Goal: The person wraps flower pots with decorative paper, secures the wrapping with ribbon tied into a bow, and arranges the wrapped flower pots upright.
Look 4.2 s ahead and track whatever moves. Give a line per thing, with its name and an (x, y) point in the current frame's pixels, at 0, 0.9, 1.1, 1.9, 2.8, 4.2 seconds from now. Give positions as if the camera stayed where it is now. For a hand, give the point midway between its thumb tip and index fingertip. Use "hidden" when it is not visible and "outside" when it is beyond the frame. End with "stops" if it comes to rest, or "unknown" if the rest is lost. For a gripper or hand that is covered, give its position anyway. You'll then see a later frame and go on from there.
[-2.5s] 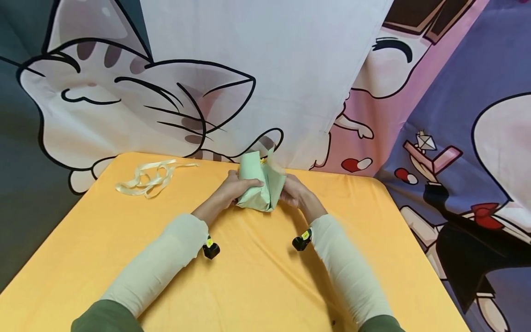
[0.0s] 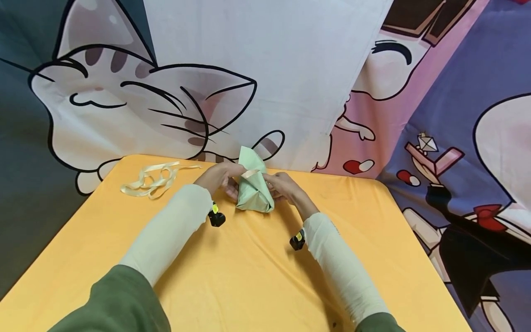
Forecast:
flower pot wrapped in mint green paper: (254, 184) (252, 181) (252, 185) (253, 184) (253, 186) (251, 204)
left hand: (243, 175) (252, 181) (250, 181) (246, 159) (238, 160) (245, 208)
right hand: (262, 181) (244, 198) unknown

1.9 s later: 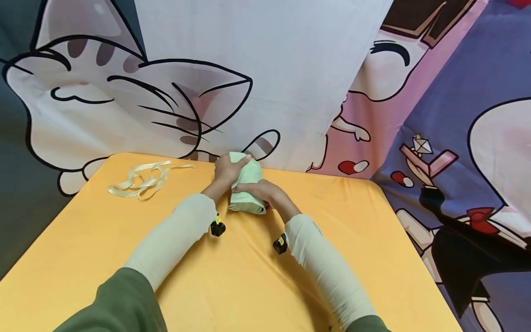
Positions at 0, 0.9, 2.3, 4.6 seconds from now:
flower pot wrapped in mint green paper: (247, 184) (248, 187) (246, 205) (243, 206)
cream satin ribbon: (144, 180) (144, 180) (144, 180) (205, 173)
left hand: (240, 159) (232, 159) (239, 210) (168, 166)
right hand: (239, 192) (241, 192) (245, 214) (240, 221)

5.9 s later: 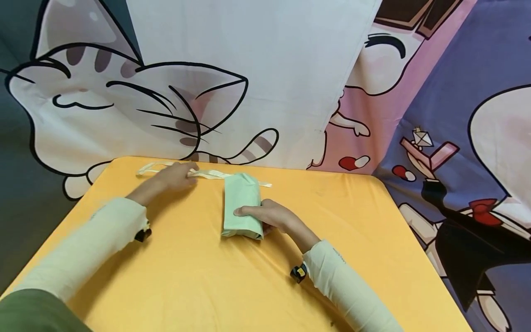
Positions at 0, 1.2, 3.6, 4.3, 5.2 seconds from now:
cream satin ribbon: (197, 172) (198, 172) (198, 172) (221, 170) (218, 170)
left hand: (193, 175) (234, 197) (241, 207) (174, 184) (213, 192)
right hand: (239, 219) (239, 219) (264, 196) (237, 217) (236, 217)

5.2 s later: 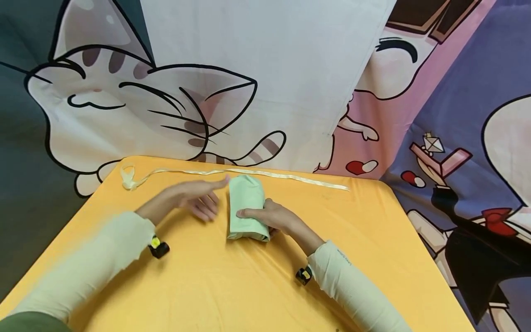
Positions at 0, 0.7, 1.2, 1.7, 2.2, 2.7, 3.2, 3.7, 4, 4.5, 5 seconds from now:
cream satin ribbon: (228, 171) (228, 171) (233, 173) (234, 174) (234, 174) (234, 174) (234, 174) (230, 186) (225, 200) (222, 210) (222, 213)
left hand: (220, 193) (245, 214) (244, 215) (244, 214) (244, 214) (245, 216) (222, 176) (227, 188) (226, 205) (225, 216) (228, 200)
right hand: (242, 218) (289, 191) (338, 190) (282, 200) (246, 220) (246, 223) (246, 224) (247, 224) (247, 222) (244, 220) (246, 217)

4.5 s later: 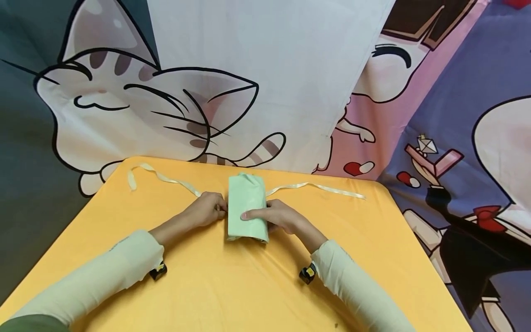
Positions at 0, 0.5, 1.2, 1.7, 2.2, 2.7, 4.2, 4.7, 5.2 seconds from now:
cream satin ribbon: (224, 208) (225, 211) (274, 190) (274, 190) (274, 190) (274, 193) (297, 201) (220, 207) hidden
left hand: (226, 215) (230, 199) (243, 213) (245, 214) (245, 217) (245, 218) (231, 201) (154, 178) unknown
right hand: (246, 218) (247, 216) (249, 215) (252, 217) (266, 219) (276, 193) (249, 220) stops

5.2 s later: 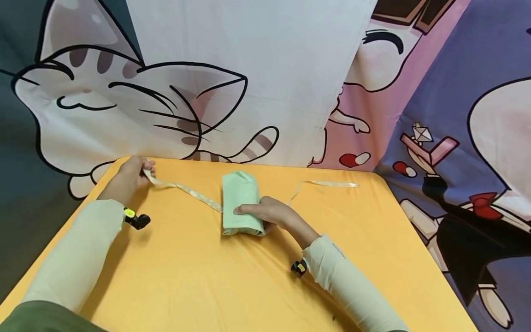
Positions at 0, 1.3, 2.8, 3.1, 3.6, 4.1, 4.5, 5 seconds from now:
cream satin ribbon: hidden (236, 181) (256, 184) (258, 192) (263, 201) stops
right hand: (241, 218) (239, 215) (294, 179) (320, 202) (319, 216) (306, 205) (264, 217) (244, 216)

